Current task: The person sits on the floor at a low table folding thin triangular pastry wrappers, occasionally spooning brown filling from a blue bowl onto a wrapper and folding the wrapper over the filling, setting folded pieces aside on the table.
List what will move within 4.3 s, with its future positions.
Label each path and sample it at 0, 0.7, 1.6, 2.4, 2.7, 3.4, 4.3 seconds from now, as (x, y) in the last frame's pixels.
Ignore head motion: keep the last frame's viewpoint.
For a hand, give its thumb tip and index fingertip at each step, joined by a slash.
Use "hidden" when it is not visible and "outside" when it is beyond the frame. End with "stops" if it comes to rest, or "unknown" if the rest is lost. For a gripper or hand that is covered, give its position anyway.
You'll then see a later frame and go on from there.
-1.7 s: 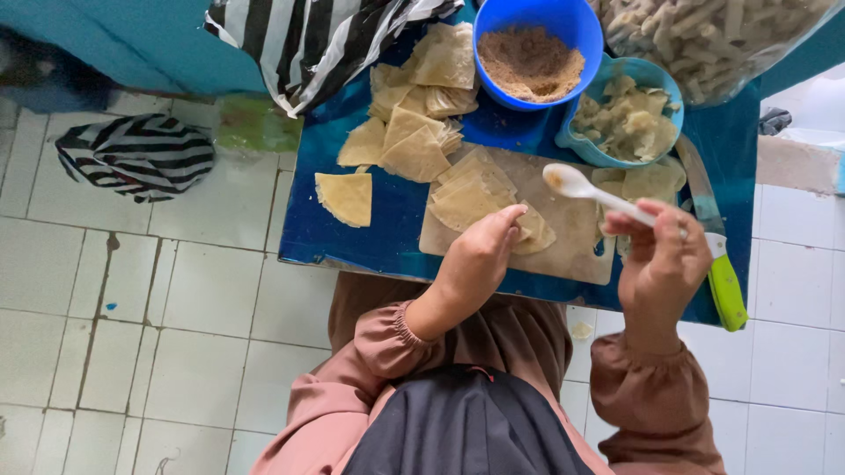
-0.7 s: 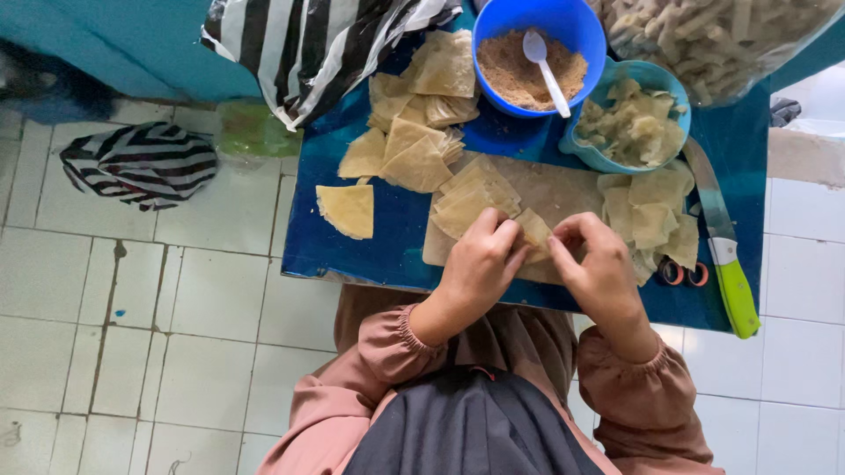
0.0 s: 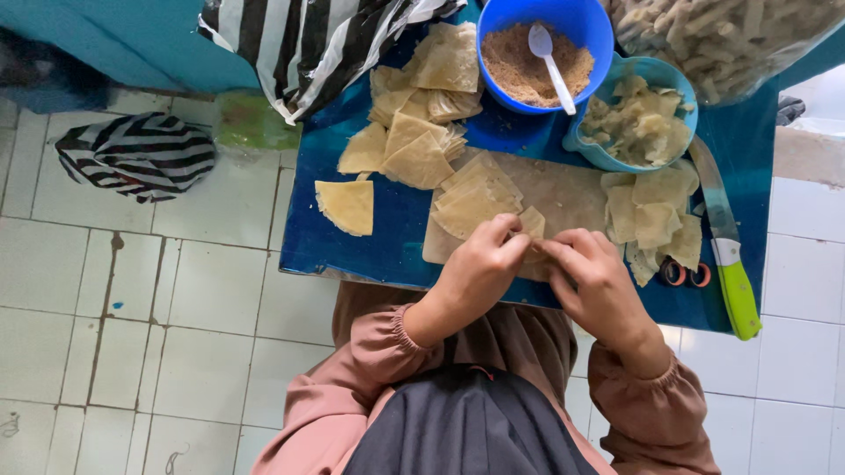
left hand: (519, 252)/(524, 243) (514, 246)/(514, 239) (513, 257)/(523, 242) (499, 239)/(512, 202) (469, 214)/(455, 170) (460, 195)/(459, 187) (520, 242)/(509, 231)
right hand: (553, 265)/(541, 246) (538, 250)/(540, 238) (531, 254)/(532, 242) (534, 243)/(532, 219) (540, 224)/(538, 200) (594, 155)/(592, 149) (595, 247)/(588, 226)

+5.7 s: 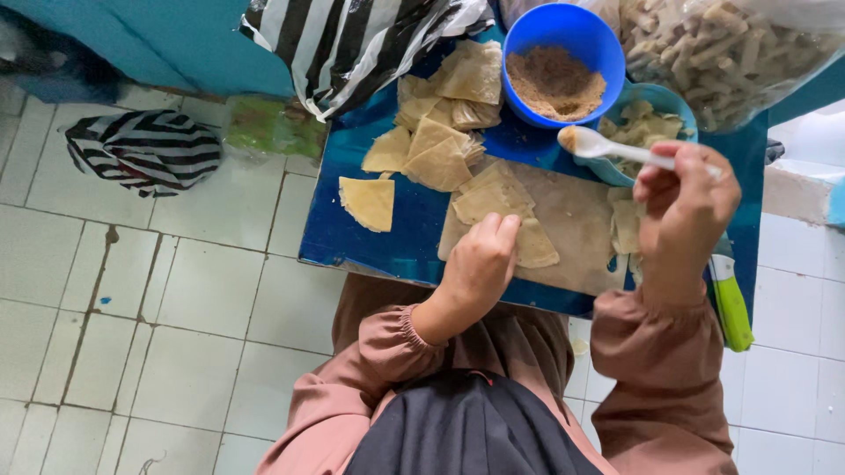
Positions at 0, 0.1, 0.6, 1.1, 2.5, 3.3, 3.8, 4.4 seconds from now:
white plastic spoon: (631, 153) (613, 207) (545, 275) (596, 50) (580, 36) stops
left hand: (510, 243)/(515, 221) (507, 244)/(512, 222) (505, 242)/(510, 215) (521, 252)/(524, 235) (516, 270)/(519, 257) (515, 253)/(510, 243) (526, 254)/(541, 232) (524, 248)/(532, 229)
right hand: (690, 153)/(668, 153) (665, 207)/(644, 205) (555, 311)/(554, 301) (593, 77)/(599, 61) (539, 273)/(536, 256) (534, 259)/(537, 249) (536, 249)/(542, 243) (534, 262)/(536, 251)

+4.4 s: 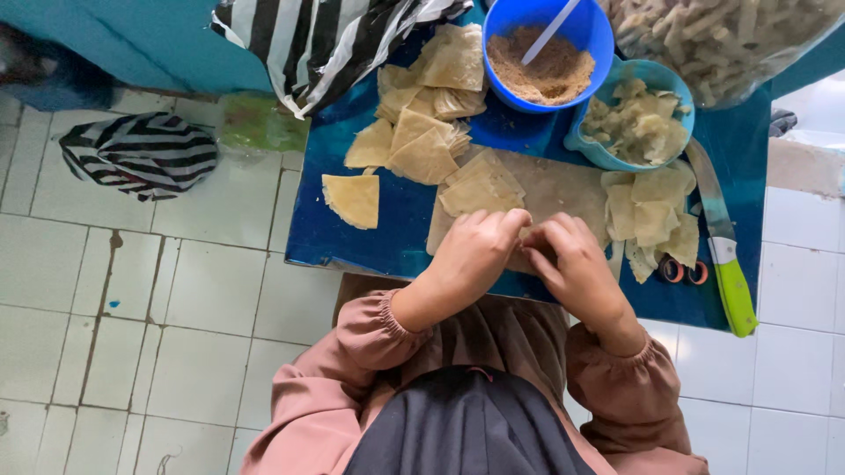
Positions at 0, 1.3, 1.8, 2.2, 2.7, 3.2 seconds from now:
triangular pastry wrapper: (527, 234) (585, 167) hidden hidden hidden hidden
triangular pastry wrapper: hidden hidden hidden (487, 195) (486, 196) (537, 232)
left hand: (518, 238)/(525, 219) (460, 194)/(458, 157) (468, 178)/(464, 172) (466, 161)/(463, 162) (469, 158)/(459, 152) (471, 180)/(476, 172)
right hand: (529, 252)/(530, 241) (591, 187)/(588, 175) (710, 57)/(708, 51) (496, 237)/(492, 222) (490, 236)/(491, 228) (558, 270)/(550, 255)

